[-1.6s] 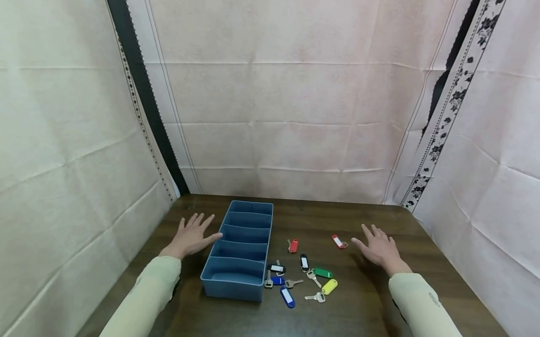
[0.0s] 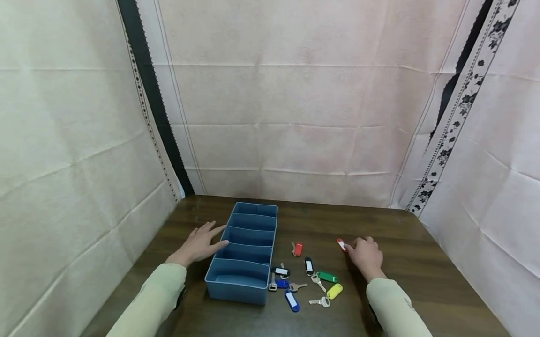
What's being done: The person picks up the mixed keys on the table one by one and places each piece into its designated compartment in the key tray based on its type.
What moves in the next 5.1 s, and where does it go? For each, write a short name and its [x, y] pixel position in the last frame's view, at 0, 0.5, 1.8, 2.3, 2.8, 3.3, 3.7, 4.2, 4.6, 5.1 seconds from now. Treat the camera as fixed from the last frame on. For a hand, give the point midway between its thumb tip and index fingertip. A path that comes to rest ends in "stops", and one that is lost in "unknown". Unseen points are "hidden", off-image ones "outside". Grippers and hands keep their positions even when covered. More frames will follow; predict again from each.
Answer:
key with red tag: [342, 244] [342, 245] [345, 243] [330, 228] [309, 218] [284, 209] [268, 209] hidden hidden hidden
right hand: [348, 248] [348, 249] [347, 236] [332, 225] [309, 213] [285, 203] [267, 199] [286, 199] [297, 214] [301, 233]

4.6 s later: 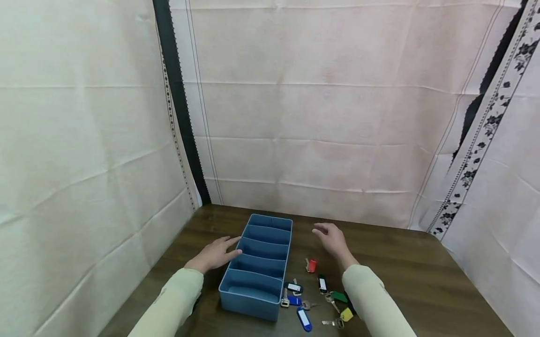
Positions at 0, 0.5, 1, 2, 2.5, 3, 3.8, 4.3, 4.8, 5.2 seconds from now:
key with red tag: [311, 266] [311, 266] [311, 266] [310, 265] [308, 266] [311, 258] [316, 239] [309, 229] [292, 221] [282, 220]
right hand: [312, 228] [315, 247] [314, 257] [308, 271] [307, 272] [310, 256] [316, 234] [310, 223] [293, 213] [282, 209]

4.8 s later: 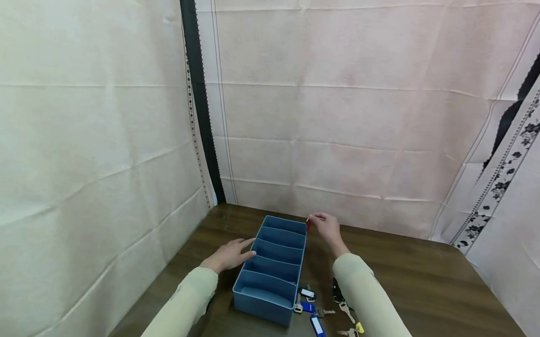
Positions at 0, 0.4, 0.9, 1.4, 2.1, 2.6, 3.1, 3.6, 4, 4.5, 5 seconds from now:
right hand: [308, 217] [298, 212] [311, 216] [328, 223] [341, 244] [345, 265] [343, 281] [341, 286] [337, 290] [336, 295] [336, 295]

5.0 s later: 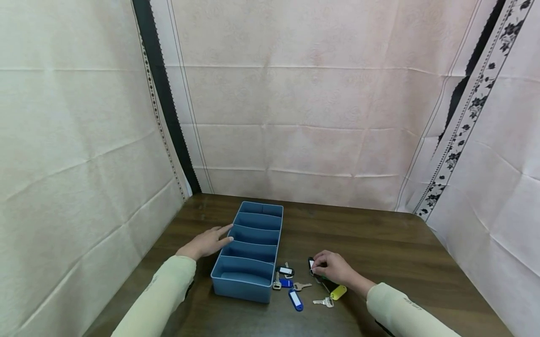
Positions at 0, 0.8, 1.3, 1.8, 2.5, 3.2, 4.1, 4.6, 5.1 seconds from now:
key with black tag: [312, 266] [310, 259] [309, 251] [308, 238] [301, 229] [292, 220] [272, 217] hidden hidden
right hand: [311, 271] [310, 255] [308, 244] [308, 230] [301, 221] [291, 212] [270, 209] [272, 205] [282, 207]

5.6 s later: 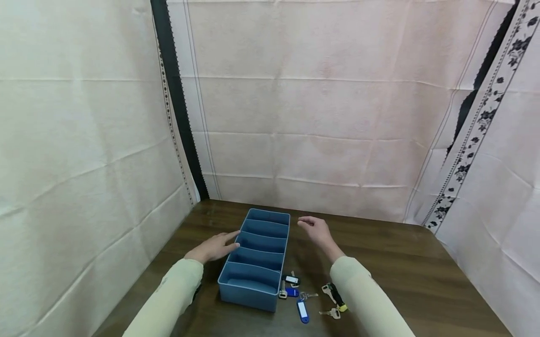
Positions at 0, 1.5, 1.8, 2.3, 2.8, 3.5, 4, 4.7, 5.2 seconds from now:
key with black tag: [292, 279] [292, 279] [292, 279] [291, 278] [292, 276] [298, 268] [301, 259] [301, 245] [295, 229]
right hand: [297, 221] [299, 264] [296, 271] [294, 279] [295, 280] [299, 261] [301, 251] [301, 237] [293, 220]

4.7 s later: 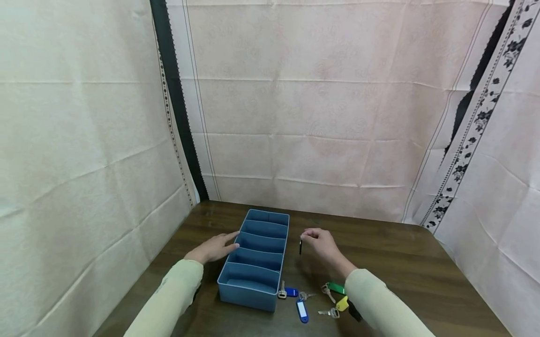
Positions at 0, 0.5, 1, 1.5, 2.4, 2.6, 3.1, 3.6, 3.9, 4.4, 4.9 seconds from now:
key with black tag: [300, 245] [294, 229] [276, 226] hidden hidden hidden hidden hidden hidden hidden hidden
key with green tag: [334, 289] [334, 289] [334, 289] [334, 289] [334, 289] [334, 289] [335, 287] [334, 288] [334, 289] [336, 284] [337, 272]
right hand: [300, 237] [293, 220] [273, 214] [300, 219] [342, 269] [339, 274] [331, 278] [328, 282] [326, 283] [330, 275] [332, 262]

